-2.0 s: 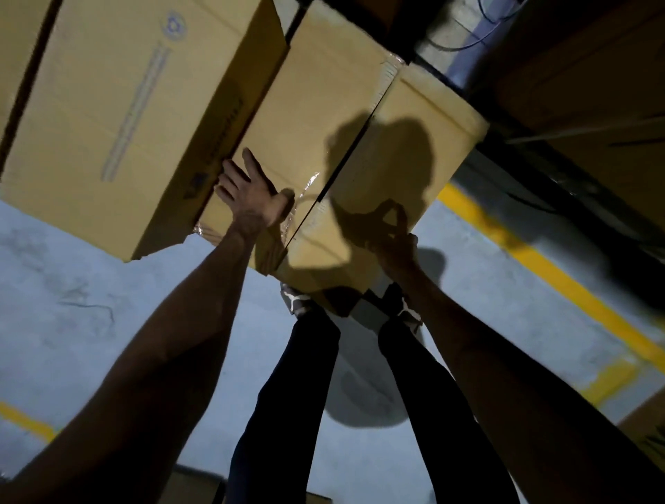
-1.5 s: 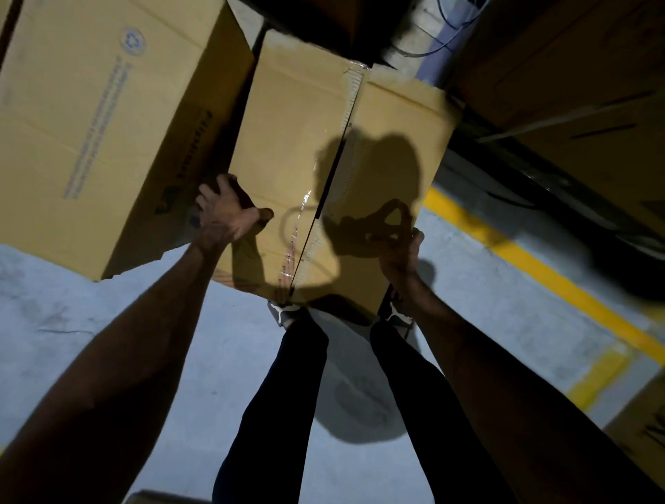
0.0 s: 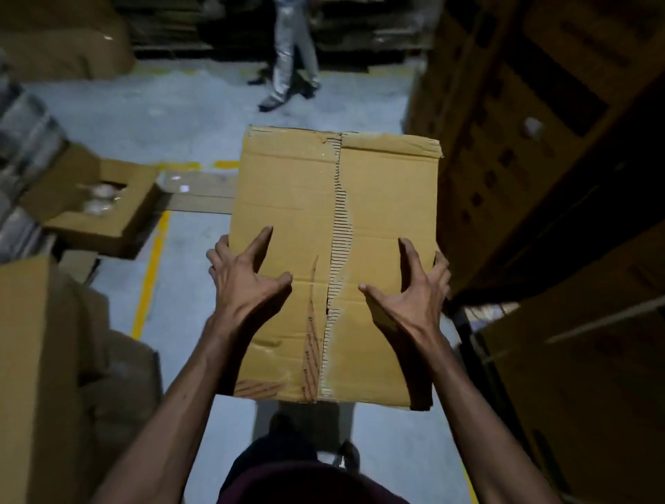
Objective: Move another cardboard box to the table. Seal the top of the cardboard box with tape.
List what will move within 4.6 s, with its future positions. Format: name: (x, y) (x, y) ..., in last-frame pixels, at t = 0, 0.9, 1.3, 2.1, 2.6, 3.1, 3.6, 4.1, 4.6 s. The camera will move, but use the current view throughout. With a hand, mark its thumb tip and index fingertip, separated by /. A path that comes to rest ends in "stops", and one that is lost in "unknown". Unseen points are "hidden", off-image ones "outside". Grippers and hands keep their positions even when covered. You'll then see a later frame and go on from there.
brown cardboard box with torn seam: (335, 268) outside outside outside outside outside outside outside outside
left hand: (288, 275)/(265, 224) outside outside outside outside outside outside unknown
right hand: (361, 280)/(405, 239) outside outside outside outside outside unknown

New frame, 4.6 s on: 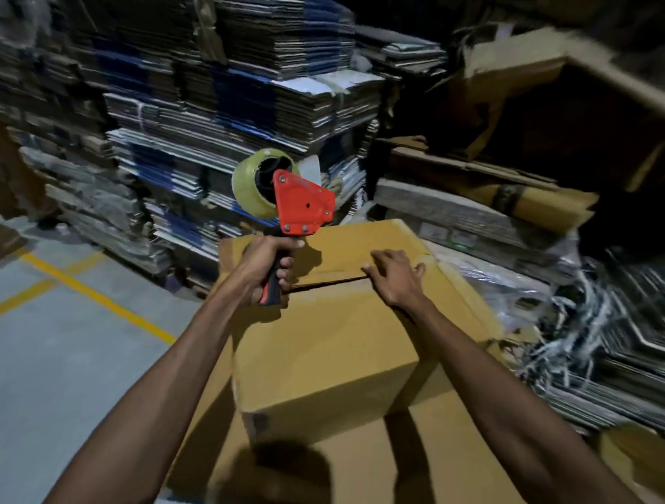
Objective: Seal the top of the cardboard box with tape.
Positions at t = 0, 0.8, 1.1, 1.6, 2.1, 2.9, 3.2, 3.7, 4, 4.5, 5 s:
brown cardboard box with torn seam: (348, 322) (365, 324) stops
red tape dispenser with tape roll: (288, 206) (408, 235) (411, 225) (420, 201) (425, 197) (470, 215) (472, 212) (427, 220) (392, 252) (388, 262) (389, 264)
left hand: (302, 248)/(291, 250) (449, 271)/(440, 277) (456, 259)/(442, 264) (456, 234)/(449, 239) (460, 231)/(448, 235) (476, 250)/(478, 254) (476, 249)/(478, 254) (423, 258)/(428, 260) (383, 279)/(386, 279) (380, 287)/(383, 287) (381, 289)/(385, 289)
right hand: (365, 263)/(375, 253) (477, 251)/(468, 232) (484, 245)/(481, 241) (494, 230)/(506, 206) (489, 231)/(493, 223) (489, 255)/(468, 269) (480, 265)/(473, 270) (503, 242)/(502, 254) (475, 255)/(479, 270) (468, 262)/(471, 277) (462, 276)/(462, 284)

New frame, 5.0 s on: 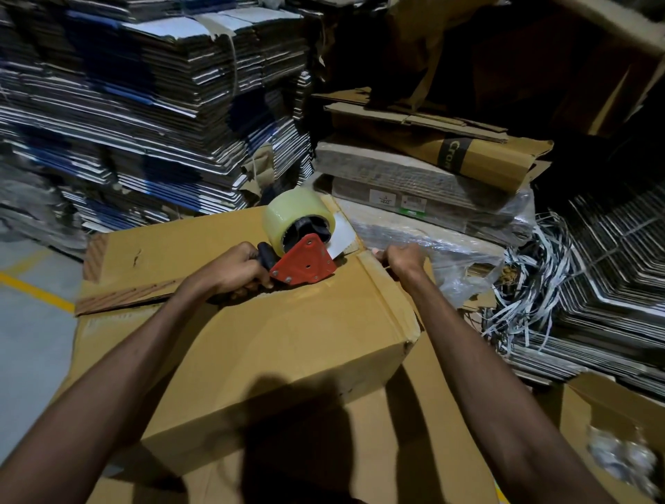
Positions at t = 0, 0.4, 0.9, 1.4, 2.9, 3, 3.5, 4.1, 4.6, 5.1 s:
red tape dispenser with tape roll: (301, 247) (302, 247) (304, 239) (299, 243) (185, 269) (185, 275) (182, 274) (131, 287) (55, 300) (60, 298)
left hand: (269, 284)/(263, 288) (269, 285)/(264, 289) (268, 267)/(263, 271) (266, 271)/(254, 274) (151, 297)/(115, 302) (147, 297)/(117, 304) (144, 301)/(118, 303) (89, 314)/(50, 321) (6, 332)/outside (1, 335)/outside
right hand: (381, 253)/(380, 263) (373, 246)/(381, 268) (350, 240)/(366, 258) (353, 241)/(369, 260) (257, 283)/(255, 277) (250, 284)/(257, 273) (239, 291)/(256, 279) (215, 287)/(239, 279) (209, 286)/(225, 277) (189, 294)/(185, 292)

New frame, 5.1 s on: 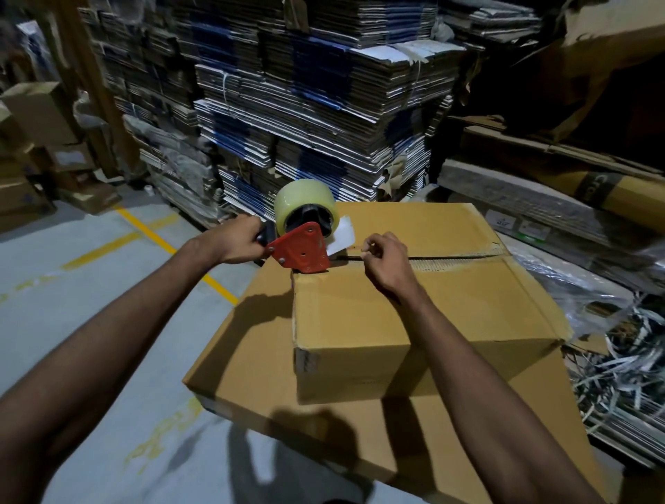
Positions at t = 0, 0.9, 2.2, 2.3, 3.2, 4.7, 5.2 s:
brown cardboard box with torn seam: (418, 293) (428, 294) (425, 278) stops
red tape dispenser with tape roll: (303, 234) (311, 230) (292, 258) (292, 257) (284, 272) (270, 319) (267, 308)
left hand: (269, 250)/(250, 244) (273, 248)/(259, 240) (266, 276)/(242, 275) (264, 276)/(247, 277) (260, 293)/(249, 296) (270, 334)/(259, 330) (326, 254)/(313, 257)
right hand: (367, 255)/(364, 254) (296, 278)/(340, 263) (324, 281)/(364, 238) (321, 279)/(363, 236) (281, 256)/(331, 237) (345, 248)/(335, 244) (349, 257)/(344, 251)

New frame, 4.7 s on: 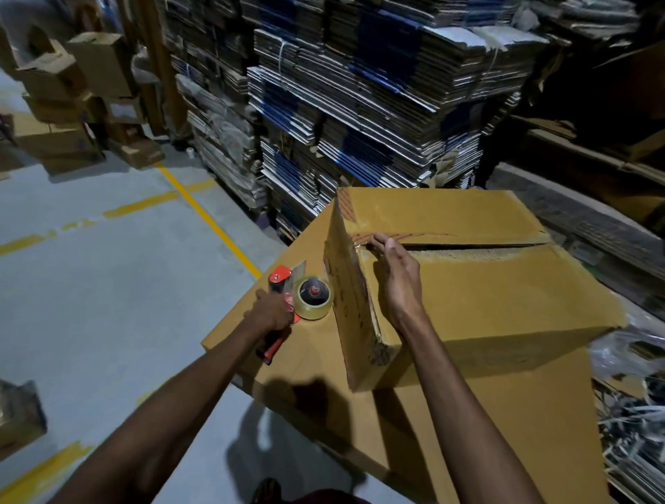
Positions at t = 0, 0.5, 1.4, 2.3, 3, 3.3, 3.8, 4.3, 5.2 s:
brown cardboard box with torn seam: (462, 283) (462, 283) (460, 271) (465, 273) (476, 276) (476, 276) (468, 273) (497, 317) (525, 323)
left hand: (292, 313)/(282, 307) (363, 243)/(349, 244) (408, 241)/(394, 235) (485, 248)/(469, 245) (442, 241)/(432, 240) (383, 241)/(359, 220) (370, 238)/(364, 226) (412, 231)/(419, 225) (359, 261)/(355, 266)
right hand: (388, 241)/(376, 235) (388, 251)/(383, 244) (469, 238)/(471, 241) (537, 241)/(535, 244) (451, 238)/(447, 236) (398, 238)/(395, 235) (381, 201)/(386, 183) (457, 216)/(471, 206) (374, 293)/(370, 248)

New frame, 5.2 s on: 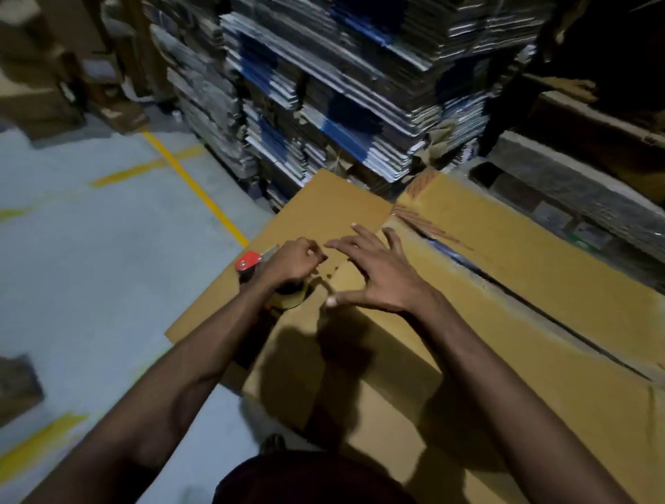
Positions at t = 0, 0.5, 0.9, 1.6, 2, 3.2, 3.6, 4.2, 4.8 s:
brown cardboard box with torn seam: (499, 327) (468, 320) (473, 318) (462, 321) stops
red tape dispenser with tape roll: (262, 272) (258, 295) (268, 240) (308, 165) (355, 150) (424, 170) (389, 166) (400, 165) (406, 165)
left hand: (323, 253)/(319, 257) (245, 329)/(235, 325) (273, 279)/(273, 281) (338, 208)/(319, 225) (379, 200)/(357, 210) (389, 221)/(377, 216) (355, 223)/(352, 220) (376, 216)/(375, 220) (381, 208)/(381, 212)
right hand: (328, 297)/(329, 241) (302, 281)/(299, 250) (300, 279)/(301, 250) (360, 167)/(358, 138) (424, 181)/(425, 173) (453, 208)/(443, 207) (446, 170)/(444, 177) (446, 155)/(454, 160) (446, 162)/(450, 171)

